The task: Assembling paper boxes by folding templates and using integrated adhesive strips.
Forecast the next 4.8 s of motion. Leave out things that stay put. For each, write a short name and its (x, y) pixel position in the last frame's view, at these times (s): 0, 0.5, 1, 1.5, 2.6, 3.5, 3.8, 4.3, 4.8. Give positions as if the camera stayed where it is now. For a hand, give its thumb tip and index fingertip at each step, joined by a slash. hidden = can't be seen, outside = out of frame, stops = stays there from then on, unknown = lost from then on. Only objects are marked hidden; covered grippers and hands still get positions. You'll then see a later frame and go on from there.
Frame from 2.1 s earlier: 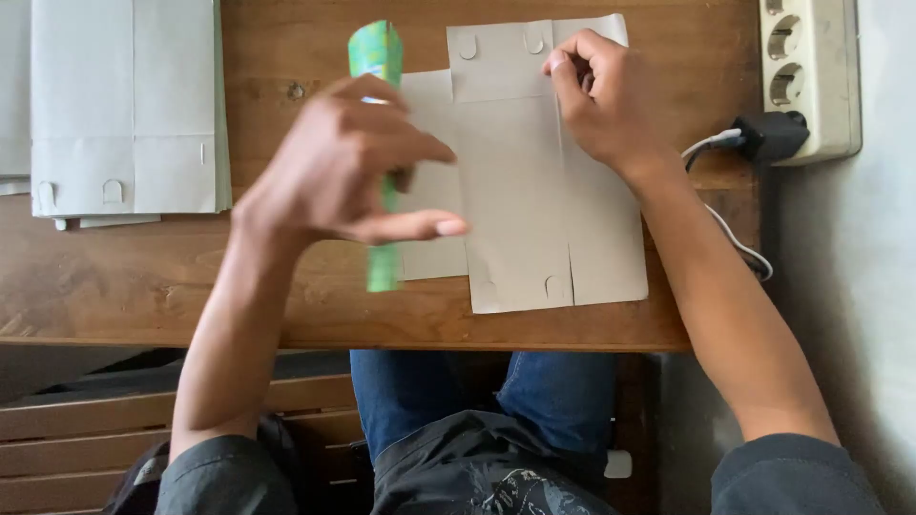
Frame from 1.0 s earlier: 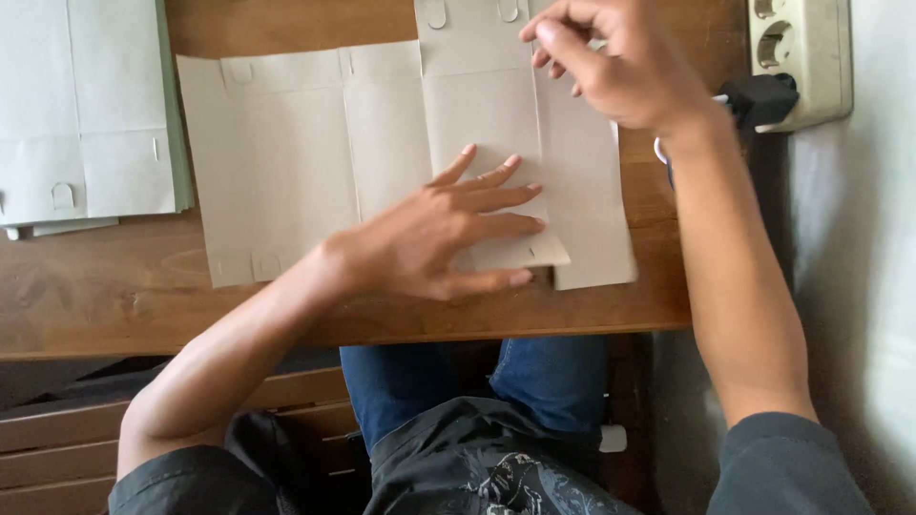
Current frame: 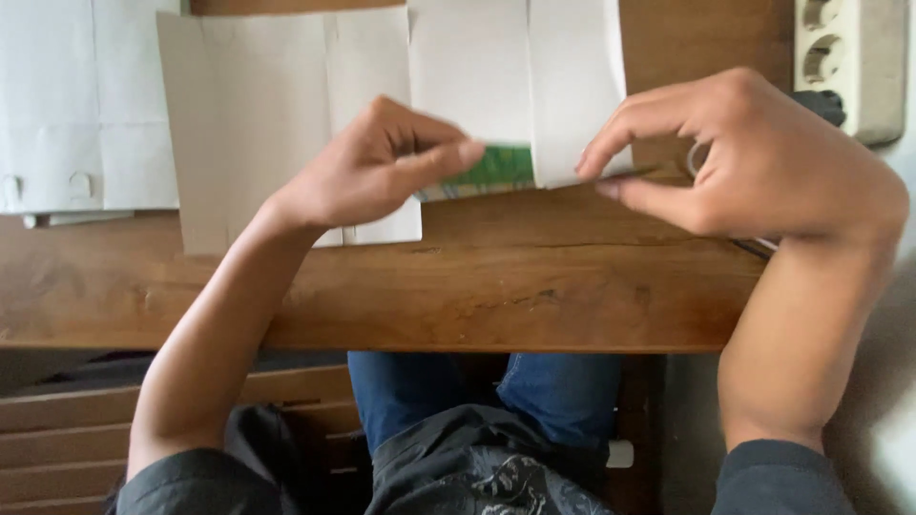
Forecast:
white and green paper box template: (408, 93) (405, 115) (391, 110) (381, 108) (376, 109) (381, 112) (382, 111) (387, 121) (388, 119)
left hand: (478, 156)/(411, 195) (508, 218)/(459, 222) (490, 183)/(517, 127) (486, 175)/(507, 166) (475, 189)/(504, 194) (488, 211)/(512, 205) (499, 255)/(517, 193) (504, 226)/(527, 202) (504, 228)/(524, 214)
right hand: (607, 196)/(583, 186) (505, 195)/(513, 182) (483, 176)/(529, 160) (523, 309)/(513, 271) (520, 234)/(512, 234) (524, 216)/(518, 230) (527, 214)/(523, 217) (540, 201)/(540, 206) (528, 210)/(542, 198)

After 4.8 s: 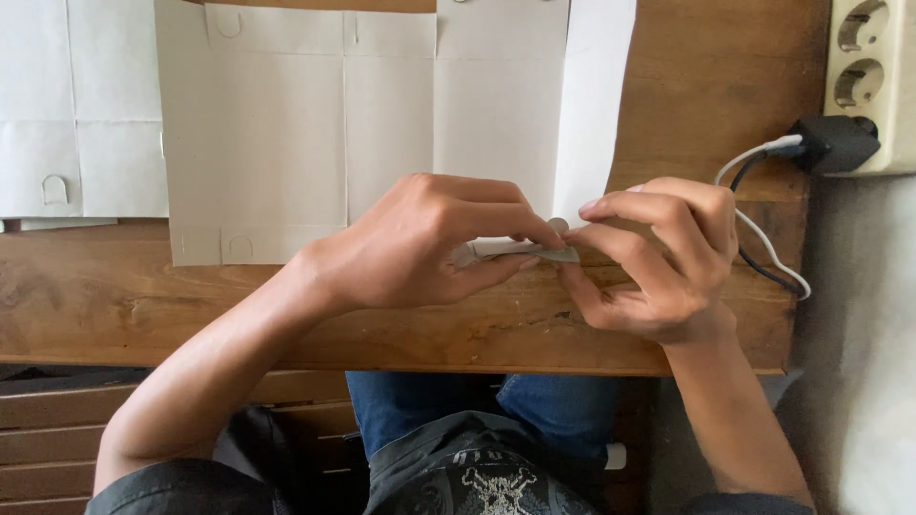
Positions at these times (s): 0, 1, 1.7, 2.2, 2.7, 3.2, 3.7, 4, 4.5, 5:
white and green paper box template: (412, 136) (412, 134) (426, 132) (413, 131) (439, 166) (492, 193) (497, 205) (499, 203) (505, 214) (550, 128)
left hand: (535, 260)/(559, 246) (536, 255)/(548, 263) (452, 247)/(467, 242) (421, 250)/(420, 242) (452, 316)/(478, 303) (427, 302)/(464, 306) (381, 206)/(409, 248) (351, 154)/(379, 195) (355, 18)/(408, 93) (442, 250)/(447, 123)
right hand: (561, 241)/(574, 226) (569, 246)/(562, 258) (520, 280)/(518, 233) (482, 248)/(483, 260) (666, 21)/(688, 12) (740, 143)/(731, 78) (639, 294)/(671, 297) (631, 395)/(643, 404) (441, 377)/(424, 373) (469, 237)/(466, 220)

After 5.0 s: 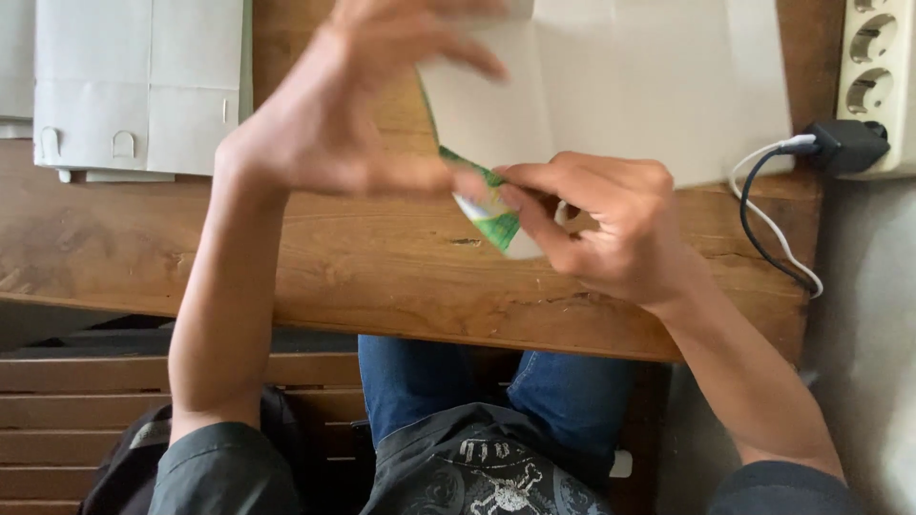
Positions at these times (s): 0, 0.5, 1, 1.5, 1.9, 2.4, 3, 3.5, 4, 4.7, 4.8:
white and green paper box template: (587, 93) (556, 89) (566, 84) (587, 73) (591, 65) (588, 72) (580, 73) stops
left hand: (482, 198)/(496, 81) (393, 177)/(403, 194) (433, 122)/(396, 108) (490, 101)/(467, 100) (471, 74)/(471, 72) (473, 117)/(500, 119) (488, 136)/(496, 145) (487, 158)/(493, 165) (484, 159)/(493, 160) (486, 158)/(487, 169) (483, 155)/(486, 168)
right hand: (504, 194)/(503, 179) (496, 233)/(474, 194) (472, 237)/(474, 197) (486, 201)/(489, 196) (506, 163)/(506, 168) (501, 178)/(510, 179) (491, 203)/(515, 204) (497, 214)/(515, 217) (496, 174)/(505, 185) (505, 179)/(506, 197) (503, 179)/(505, 199)

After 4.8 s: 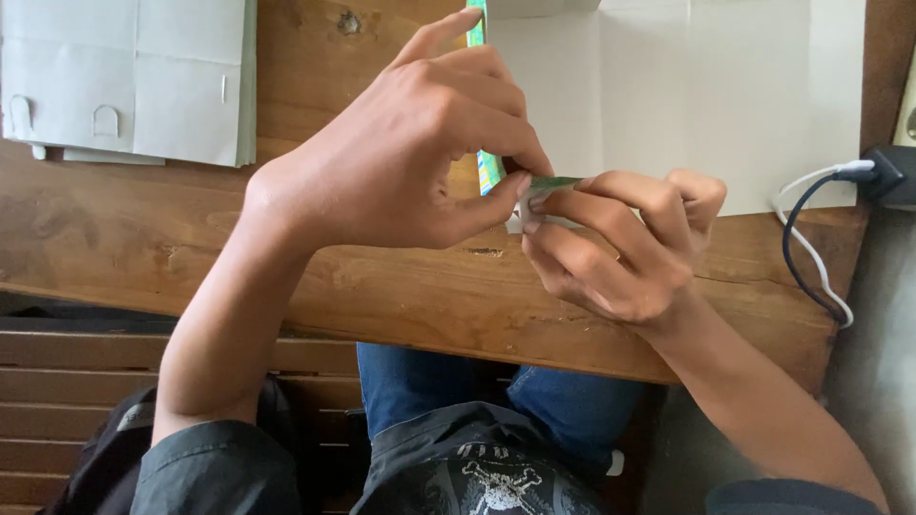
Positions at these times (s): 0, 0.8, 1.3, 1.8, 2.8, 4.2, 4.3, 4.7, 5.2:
white and green paper box template: (647, 93) (642, 91) (641, 92) (639, 92) (644, 87) (636, 93) (630, 93) (603, 123) (573, 148)
left hand: (526, 175)/(529, 191) (527, 185)/(527, 197) (529, 183)/(526, 191) (531, 194)/(524, 201) (534, 193)/(527, 196) (507, 206)/(481, 212) (493, 210)/(471, 220) (486, 253)/(465, 259) (483, 277)/(440, 290)
right hand: (543, 201)/(545, 224) (536, 192)/(544, 221) (532, 201)/(547, 211) (524, 200)/(536, 213) (526, 191)/(531, 210) (513, 216)/(528, 215) (525, 214)/(518, 231) (513, 266)/(488, 273) (517, 294)/(494, 311)

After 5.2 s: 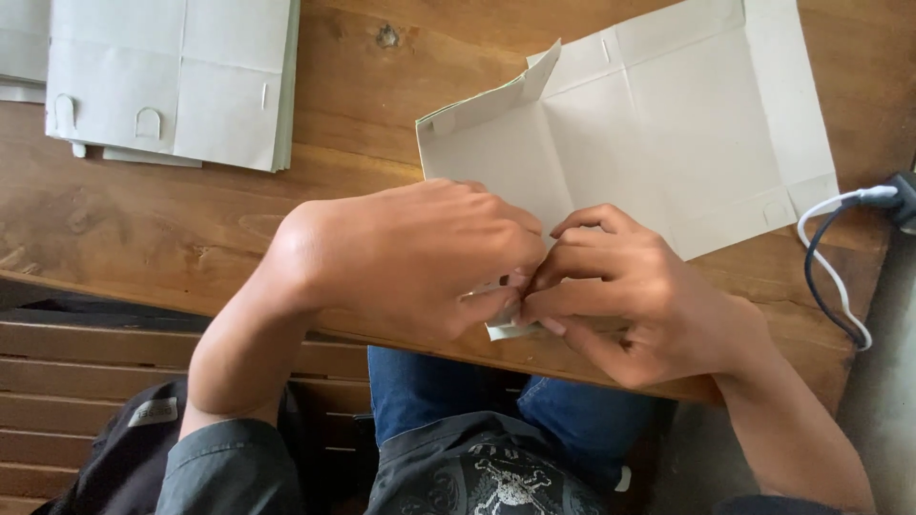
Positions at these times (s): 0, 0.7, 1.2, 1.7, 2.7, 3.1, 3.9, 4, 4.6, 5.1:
white and green paper box template: (608, 164) (621, 158) (644, 152) (640, 149) (619, 143) (617, 127) (613, 105) (610, 105) (604, 109) (581, 112)
left hand: (513, 287)/(470, 298) (547, 245)/(487, 263) (601, 301)/(556, 264) (547, 276)/(566, 271) (529, 281)/(550, 279) (529, 265)/(552, 267) (597, 198)/(503, 218) (588, 190)/(503, 208) (572, 215)/(595, 185) (563, 195)/(558, 198)
right hand: (546, 305)/(523, 321) (538, 291)/(521, 283) (552, 263)/(533, 274) (619, 310)/(598, 193) (620, 229)/(626, 215) (582, 239)/(589, 233) (585, 221)/(625, 219) (593, 202)/(616, 218) (590, 207)/(606, 234) (576, 217)/(591, 237)

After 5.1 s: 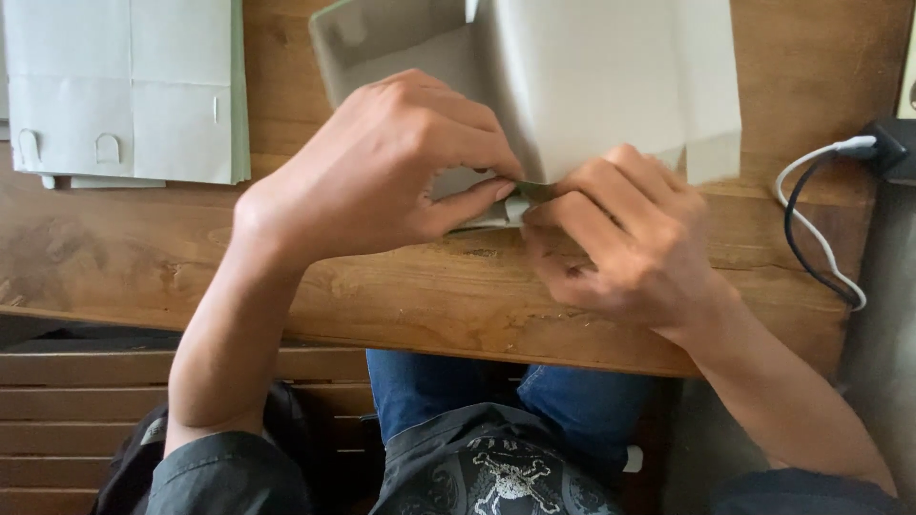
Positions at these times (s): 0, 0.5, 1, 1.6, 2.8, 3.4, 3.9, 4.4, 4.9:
white and green paper box template: (518, 93) (483, 114) (507, 124) (499, 116) (473, 118) (449, 128) (484, 118) (500, 112) (524, 101)
left hand: (509, 179)/(505, 183) (484, 191)/(501, 216) (488, 200)/(503, 229) (493, 211)/(505, 202) (485, 212)/(490, 202) (499, 223)/(497, 219) (498, 235)/(496, 203) (503, 206)/(482, 203) (497, 178)/(474, 199)
right hand: (529, 200)/(548, 219) (535, 208)/(544, 225) (522, 226)/(527, 240) (534, 221)/(533, 240) (528, 208)/(526, 228) (524, 195)/(531, 184) (509, 205)/(536, 195) (512, 205)/(530, 207) (528, 187)/(540, 191)

